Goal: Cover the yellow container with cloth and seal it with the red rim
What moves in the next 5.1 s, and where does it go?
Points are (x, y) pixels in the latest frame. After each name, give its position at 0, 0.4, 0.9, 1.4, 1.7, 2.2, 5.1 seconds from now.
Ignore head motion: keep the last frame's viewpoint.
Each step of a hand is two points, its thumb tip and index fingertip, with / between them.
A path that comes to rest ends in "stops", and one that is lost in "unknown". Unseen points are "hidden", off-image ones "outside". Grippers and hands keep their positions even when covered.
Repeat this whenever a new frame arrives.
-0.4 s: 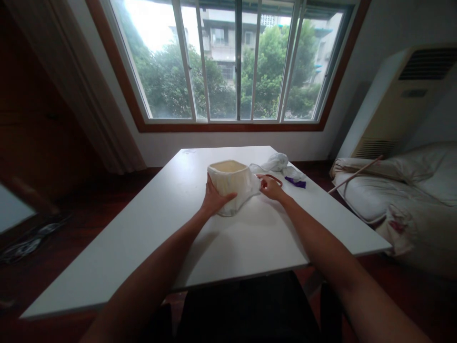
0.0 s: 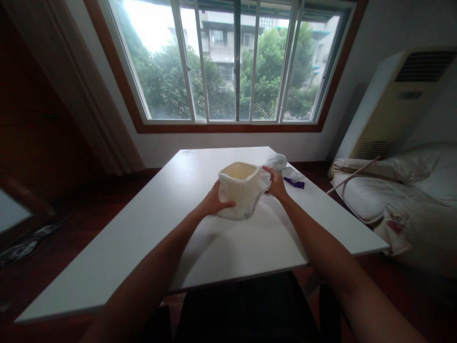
yellow plastic container: (239, 188) (247, 189) (245, 185) (254, 173) (246, 183) (244, 192) (227, 174)
white plastic bag: (243, 194) (250, 196) (244, 196) (240, 200) (239, 194) (218, 183) (158, 197)
left hand: (235, 204)/(226, 179) (232, 196)/(233, 196) (227, 183)/(226, 178) (231, 182)/(236, 173) (222, 178)/(223, 176) (194, 176)/(196, 173) (228, 188)/(215, 169)
right hand: (261, 178)/(261, 167) (268, 168)/(263, 159) (262, 173)/(253, 164) (237, 192)/(229, 182) (261, 175)/(253, 176) (256, 178)/(254, 175) (275, 160)/(277, 157)

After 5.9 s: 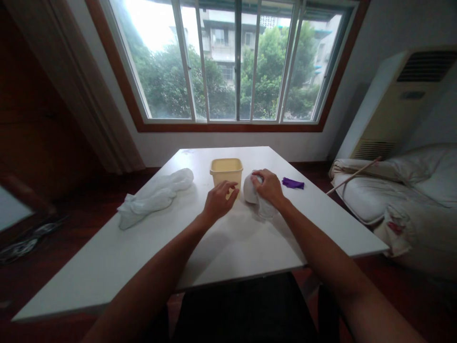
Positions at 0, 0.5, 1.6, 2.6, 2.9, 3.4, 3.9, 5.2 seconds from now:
white plastic bag: (257, 195) (252, 214) (243, 194) (241, 208) (238, 201) (237, 197) (237, 199) (239, 194)
left hand: (236, 190)/(236, 185) (238, 192)/(237, 193) (221, 184)/(220, 187) (232, 192)/(229, 195) (228, 188)/(226, 191) (225, 188)/(230, 176) (227, 186)/(229, 187) (219, 180)/(220, 178)
right hand: (253, 176)/(251, 175) (246, 192)/(241, 188) (255, 179)/(260, 184) (237, 197)/(244, 195) (241, 192)/(247, 193) (245, 193)/(244, 191) (248, 191)/(245, 189) (255, 177)/(255, 171)

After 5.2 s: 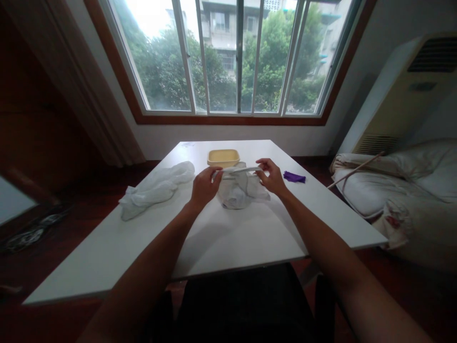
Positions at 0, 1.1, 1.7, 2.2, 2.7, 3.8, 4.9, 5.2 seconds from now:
yellow plastic container: (224, 162) (224, 162) (224, 162) (224, 162) (224, 162) (235, 186) (238, 189) (238, 188)
white plastic bag: (241, 188) (247, 185) (241, 190) (258, 141) (220, 140) (232, 169) (235, 177) (237, 178)
left hand: (221, 173)/(221, 171) (206, 169)/(207, 173) (237, 189)/(244, 190) (217, 175)/(204, 159) (220, 177)/(206, 160) (220, 175)/(219, 163) (234, 195)/(229, 160) (237, 193)/(235, 168)
right hand: (257, 171)/(257, 164) (277, 170)/(275, 168) (242, 192)/(236, 181) (258, 121)/(259, 121) (225, 133)/(226, 132) (241, 170)/(244, 155) (252, 168)/(249, 169) (252, 166)/(249, 167)

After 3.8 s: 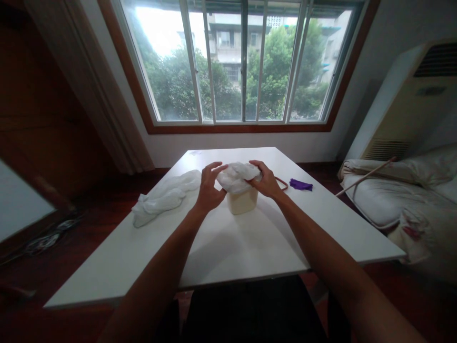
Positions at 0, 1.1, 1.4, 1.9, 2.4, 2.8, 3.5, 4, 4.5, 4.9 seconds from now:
white plastic bag: (239, 177) (242, 185) (244, 186) (247, 171) (250, 173) (247, 173) (242, 172) (241, 176) (244, 180) (244, 181)
left hand: (228, 183)/(226, 172) (241, 202)/(236, 169) (244, 201)/(242, 176) (206, 171)/(205, 171) (233, 185)/(224, 166) (211, 179)/(217, 177) (221, 178)/(221, 177) (215, 180)/(216, 182) (225, 184)/(221, 195) (225, 176)/(223, 171)
right hand: (247, 177)/(250, 163) (258, 176)/(255, 177) (258, 174)/(255, 175) (271, 170)/(271, 172) (272, 168)/(268, 165) (271, 171)/(269, 170) (264, 169)/(261, 173) (265, 170)/(262, 171) (264, 177)/(267, 184) (263, 173)/(261, 164)

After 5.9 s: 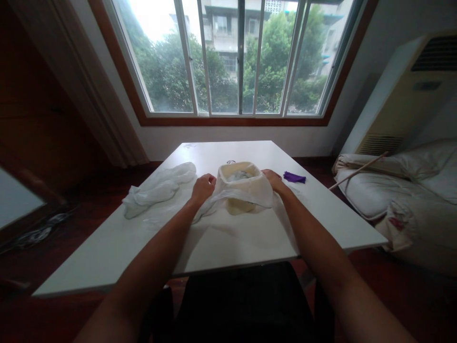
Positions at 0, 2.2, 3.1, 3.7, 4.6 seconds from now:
yellow plastic container: (241, 189) (234, 177) (234, 179) stops
red plastic rim: (262, 179) (262, 179) (263, 173) (226, 160) (222, 167)
left hand: (215, 178)/(216, 180) (237, 195)/(224, 173) (223, 178)/(220, 165) (223, 176)/(218, 159) (218, 174)/(222, 169)

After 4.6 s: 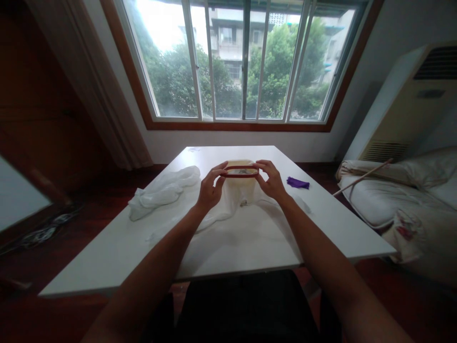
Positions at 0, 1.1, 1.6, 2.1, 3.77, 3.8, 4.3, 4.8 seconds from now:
left hand: (224, 177)/(228, 173) (228, 178)/(234, 171) (227, 178)/(226, 164) (234, 184)/(229, 166) stops
right hand: (256, 173)/(253, 165) (254, 174)/(249, 167) (255, 172)/(251, 163) (257, 171)/(254, 164) (259, 171)/(253, 162) (260, 171)/(254, 162) (244, 185)/(245, 173) (242, 195)/(239, 186)

